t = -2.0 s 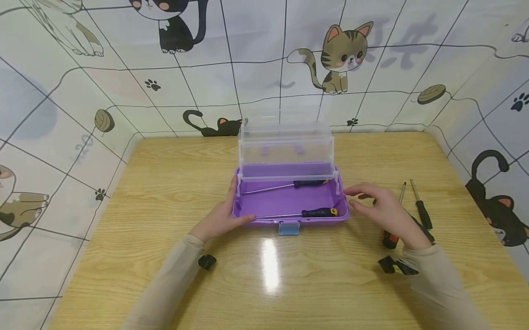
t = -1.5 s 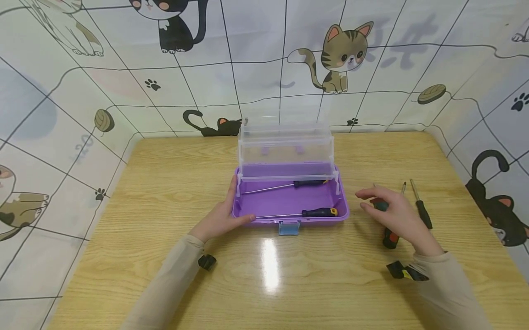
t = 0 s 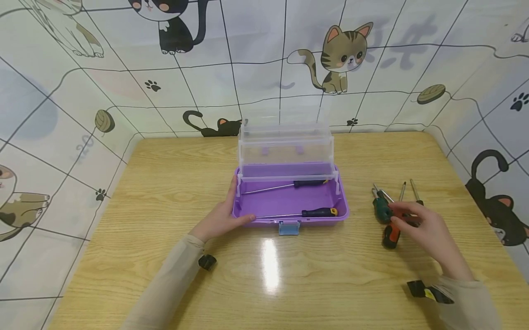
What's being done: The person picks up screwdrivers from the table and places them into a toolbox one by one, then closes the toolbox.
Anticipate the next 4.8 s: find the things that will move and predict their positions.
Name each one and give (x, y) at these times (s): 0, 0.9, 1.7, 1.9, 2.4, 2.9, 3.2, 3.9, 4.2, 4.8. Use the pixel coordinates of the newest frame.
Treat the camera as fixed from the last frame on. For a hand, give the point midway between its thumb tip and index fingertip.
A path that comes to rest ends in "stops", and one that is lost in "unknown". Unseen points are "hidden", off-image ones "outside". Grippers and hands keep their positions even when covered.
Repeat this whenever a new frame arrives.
red and black handled screwdriver: (395, 225) (396, 217) (396, 217) (394, 216) (397, 216) (400, 209) (397, 202) (389, 197) (383, 193) (374, 186)
right hand: (394, 213) (404, 219) (394, 220) (393, 220) (401, 222) (406, 215) (404, 210) (395, 205) (390, 202) (384, 195)

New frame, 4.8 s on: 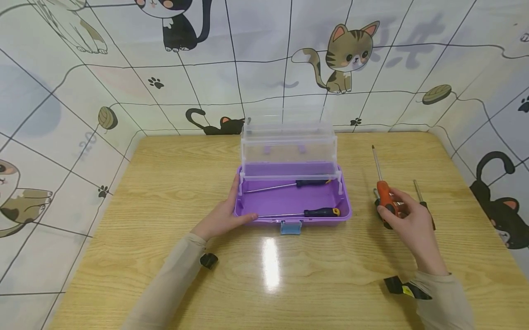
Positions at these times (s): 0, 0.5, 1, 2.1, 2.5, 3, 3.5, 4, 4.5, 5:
red and black handled screwdriver: (383, 188) (378, 184) (372, 181) (351, 181) (342, 182) (330, 185) (320, 186) (310, 187) (302, 190) (297, 198)
right hand: (388, 196) (383, 194) (378, 192) (360, 193) (353, 194) (344, 195) (334, 195) (326, 194) (318, 196) (312, 202)

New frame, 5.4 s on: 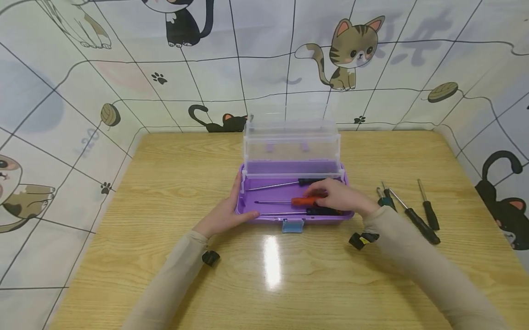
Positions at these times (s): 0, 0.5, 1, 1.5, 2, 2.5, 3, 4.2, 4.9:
right hand: (313, 199) (317, 200) (327, 196) (335, 191) (347, 185) (358, 183) (366, 185) (396, 188) (414, 199)

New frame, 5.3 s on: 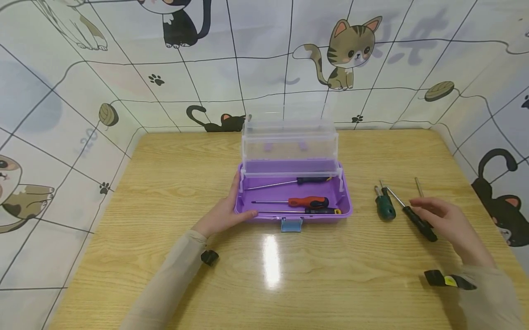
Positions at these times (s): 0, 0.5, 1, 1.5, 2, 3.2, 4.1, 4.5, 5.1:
thick black handled screwdriver: (408, 212) (408, 212) (408, 212) (408, 211) (407, 212) (394, 190) (364, 178) (354, 170) (336, 166)
right hand: (417, 205) (422, 208) (419, 212) (416, 216) (414, 216) (401, 196) (373, 183) (363, 176) (345, 170)

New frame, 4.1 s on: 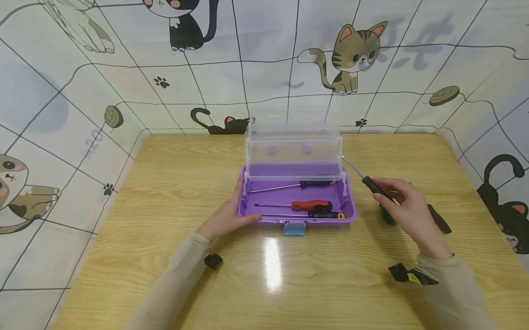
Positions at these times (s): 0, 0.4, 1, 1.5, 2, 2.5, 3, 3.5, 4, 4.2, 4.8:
thick black handled screwdriver: (369, 182) (358, 174) (340, 169) (328, 167) (320, 163) (312, 160) (304, 163) (299, 165) (298, 166) (297, 166) (298, 171)
right hand: (377, 188) (367, 180) (349, 174) (338, 171) (330, 167) (322, 164) (313, 165) (308, 166) (307, 168) (306, 168) (310, 165)

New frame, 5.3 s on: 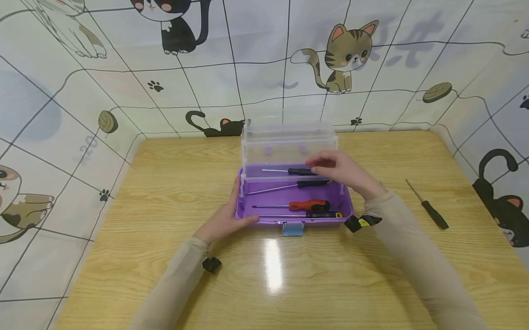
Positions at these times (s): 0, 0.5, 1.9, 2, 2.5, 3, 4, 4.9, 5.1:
right hand: (313, 167) (329, 170) (422, 190) (427, 190) (440, 196) (437, 201) (431, 205) (431, 199) (427, 196)

